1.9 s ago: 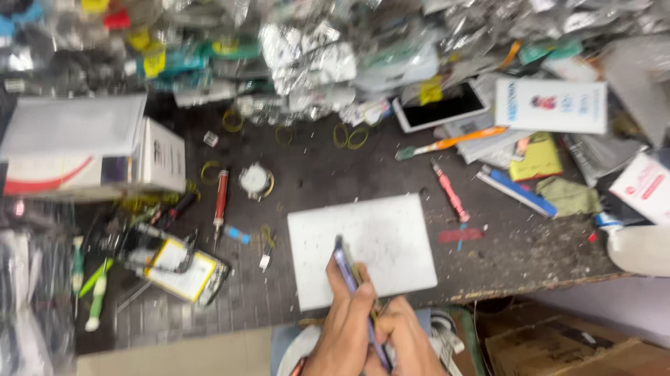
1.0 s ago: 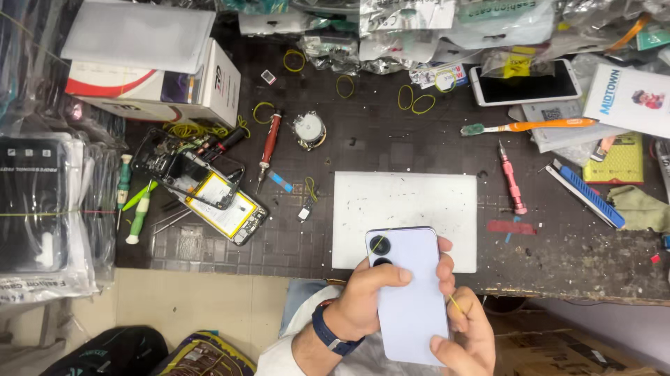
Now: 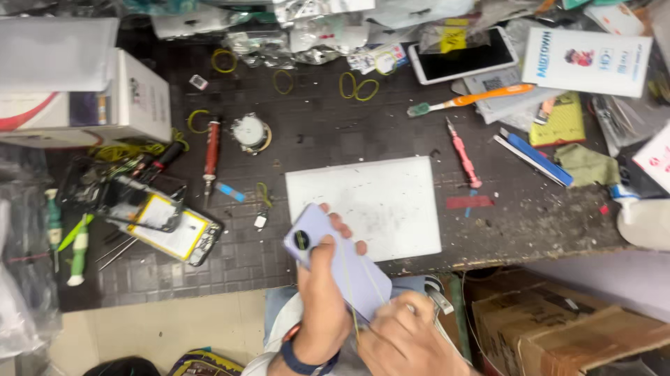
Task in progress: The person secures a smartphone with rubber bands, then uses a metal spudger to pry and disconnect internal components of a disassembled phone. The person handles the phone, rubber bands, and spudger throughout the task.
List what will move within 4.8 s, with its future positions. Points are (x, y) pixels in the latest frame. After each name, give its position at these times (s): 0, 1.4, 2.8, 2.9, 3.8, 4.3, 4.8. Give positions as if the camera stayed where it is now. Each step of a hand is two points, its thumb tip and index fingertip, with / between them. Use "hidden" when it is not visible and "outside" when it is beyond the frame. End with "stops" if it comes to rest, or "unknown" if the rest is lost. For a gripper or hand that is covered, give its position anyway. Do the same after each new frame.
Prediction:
lavender smartphone: (340, 263) (339, 273) (322, 260) (336, 268) (319, 267) (328, 265) (343, 272)
yellow rubber band: (358, 290) (386, 286) (320, 266) (339, 267) (314, 253) (324, 251) (343, 258)
yellow rubber band: (283, 81) (283, 81) (283, 81) (283, 81) (283, 81) (285, 87) (336, 203)
left hand: (332, 244)/(325, 211) (339, 251)/(342, 223) (302, 240)/(292, 219) (326, 246)/(306, 218) (263, 244)/(328, 211) (278, 239)/(335, 213) (295, 236)/(361, 216)
right hand: (367, 346)/(366, 341) (389, 333)/(405, 331) (378, 313)/(407, 296) (383, 304)/(403, 280) (328, 115)/(323, 100) (279, 95)/(286, 87) (344, 202)/(344, 202)

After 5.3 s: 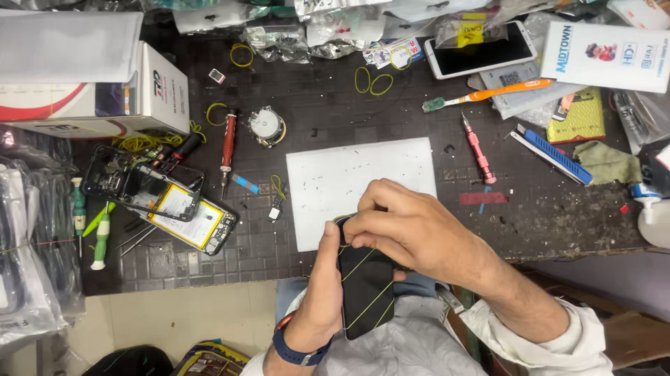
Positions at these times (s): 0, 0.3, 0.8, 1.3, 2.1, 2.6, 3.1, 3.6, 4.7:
lavender smartphone: (366, 278) (345, 273) (347, 287) (380, 292) (370, 299) (388, 289) (351, 280) (347, 268) (377, 215)
yellow rubber band: (362, 266) (336, 254) (339, 272) (348, 280) (366, 293) (357, 272) (349, 251) (340, 240) (393, 212)
yellow rubber band: (343, 221) (351, 238) (363, 275) (376, 266) (368, 296) (391, 281) (355, 299) (350, 281) (365, 228)
left hand: (327, 224)/(388, 230) (282, 219)/(357, 214) (299, 227)/(347, 237) (406, 274)/(379, 229) (338, 255)/(403, 223) (416, 286)/(385, 221) (322, 260)/(391, 210) (311, 250)/(373, 198) (387, 204)/(396, 175)
right hand: (352, 248)/(349, 235) (413, 261)/(414, 258) (410, 354)/(435, 334) (386, 369)/(402, 357) (396, 354)/(424, 351) (380, 356)/(404, 362) (385, 352)/(388, 351) (390, 334)/(391, 335) (414, 248)/(417, 225)

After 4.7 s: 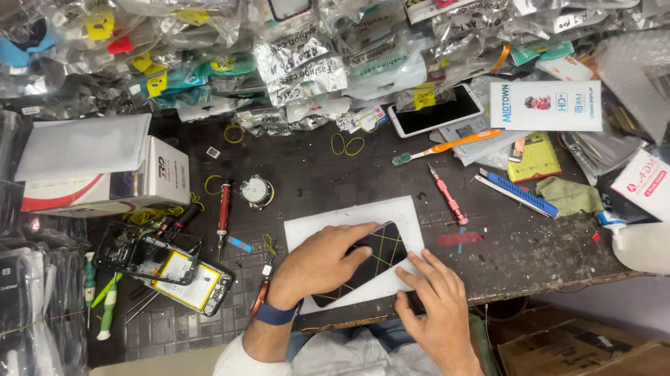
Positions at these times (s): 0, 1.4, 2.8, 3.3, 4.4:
lavender smartphone: (362, 263) (353, 250) (353, 250) (353, 250) (356, 265)
yellow rubber band: (377, 259) (366, 244) (366, 244) (366, 244) (367, 256)
yellow rubber band: (350, 277) (336, 251) (336, 251) (336, 251) (343, 271)
small SIM card tray: (213, 153) (217, 149) (328, 212) (375, 262) (396, 249)
left hand: (369, 252)/(376, 225) (218, 150)/(208, 148) (331, 221)/(323, 210) (372, 267)/(374, 259) (349, 293)/(311, 261)
right hand: (403, 293)/(401, 270) (401, 288)/(402, 269) (404, 282)/(413, 262) (382, 271)/(385, 258) (401, 250)/(402, 246)

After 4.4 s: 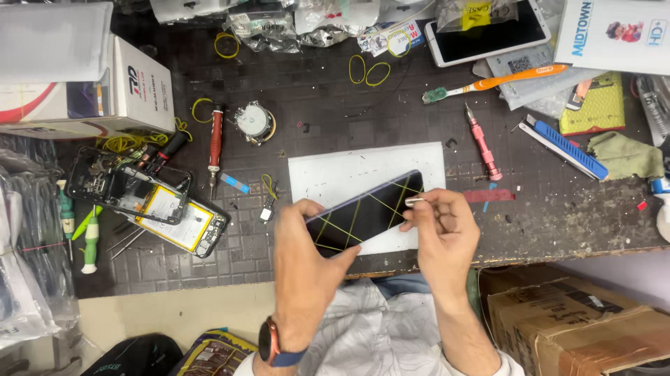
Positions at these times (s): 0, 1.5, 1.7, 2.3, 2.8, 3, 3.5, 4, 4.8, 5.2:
lavender smartphone: (364, 214) (343, 173) (332, 172) (404, 221) (409, 222) (394, 207) (363, 203) (361, 205) (347, 206) (348, 203)
yellow rubber band: (379, 206) hidden (329, 167) hidden hidden hidden hidden hidden hidden hidden
yellow rubber band: (352, 221) hidden (333, 189) hidden hidden hidden hidden hidden hidden hidden
small SIM card tray: (415, 201) (447, 206) (444, 207) hidden hidden hidden (459, 213) (433, 229) (409, 207) (408, 204)
left hand: (356, 245)/(315, 208) (323, 181)/(348, 206) (313, 179)/(345, 197) (366, 221)/(366, 208) (359, 223)/(371, 207) (366, 218)/(376, 204) (343, 210)/(358, 192) stops
right hand: (419, 202)/(420, 197) (453, 206)/(456, 202) (449, 207)/(452, 203) (455, 211)/(461, 204) (448, 212)/(457, 209) (455, 212)/(461, 203) (464, 215)/(469, 208) (436, 224)/(462, 223) (413, 205)/(417, 208) (413, 206)/(417, 207)

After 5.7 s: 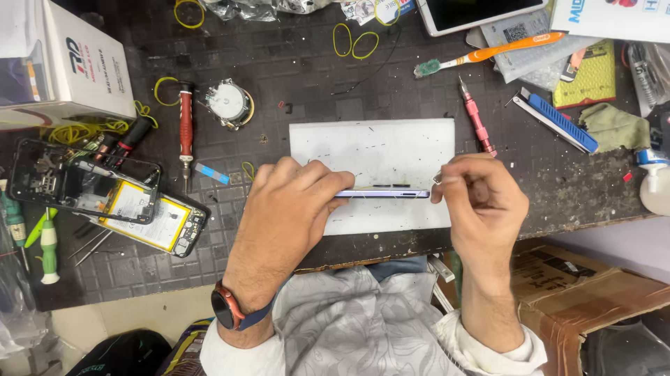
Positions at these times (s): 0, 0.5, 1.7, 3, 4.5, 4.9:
lavender smartphone: (343, 193) (345, 191) (342, 189) (345, 188) (347, 156) (356, 201)
yellow rubber band: hidden hidden hidden hidden (353, 139) (349, 177)
yellow rubber band: hidden hidden hidden hidden (333, 174) (365, 235)
small SIM card tray: (438, 179) (443, 183) (397, 186) (401, 188) hidden hidden
left hand: (343, 204)/(349, 181) (343, 202)/(349, 179) (345, 202)/(350, 176) (344, 199)/(348, 176) (319, 196)/(300, 175) (367, 225)/(354, 165)
right hand: (451, 177)/(451, 170) (454, 183)/(454, 175) (430, 209)/(409, 180) (404, 196)/(410, 189) (457, 172)/(455, 162) (432, 180)/(431, 174)

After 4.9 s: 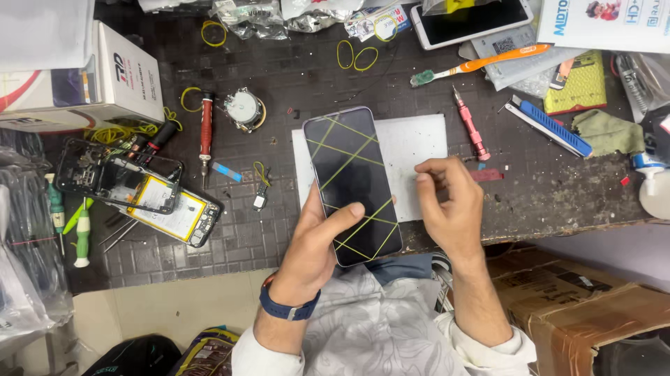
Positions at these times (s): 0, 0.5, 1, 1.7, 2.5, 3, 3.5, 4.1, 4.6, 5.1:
lavender smartphone: (353, 186) (356, 185) (364, 178) (369, 181) (369, 179) (331, 204) (345, 223) (373, 212) (362, 189) (383, 185)
yellow rubber band: (347, 165) (354, 160) (366, 157) (372, 160) (374, 158) hidden hidden (373, 191) (350, 170) (373, 166)
yellow rubber band: (360, 216) (362, 211) (364, 202) (367, 204) (367, 204) hidden hidden (374, 237) (375, 214) (393, 207)
left hand: (361, 205)/(352, 157) (350, 189)/(358, 165) (359, 182)/(357, 170) (359, 186)/(360, 171) (359, 188)/(360, 169) (316, 209)/(365, 185) (323, 236)/(366, 214) (404, 241)/(357, 192) (364, 212)/(338, 182) (390, 213)/(361, 175)
right hand: (422, 173)/(422, 169) (421, 183)/(422, 177) (420, 183)/(422, 177) (418, 185)/(419, 179) (419, 184)/(420, 178) (420, 186)/(420, 180) (421, 186)/(423, 180) (429, 182)/(422, 179) (437, 185)/(430, 183) (412, 213)/(428, 179)

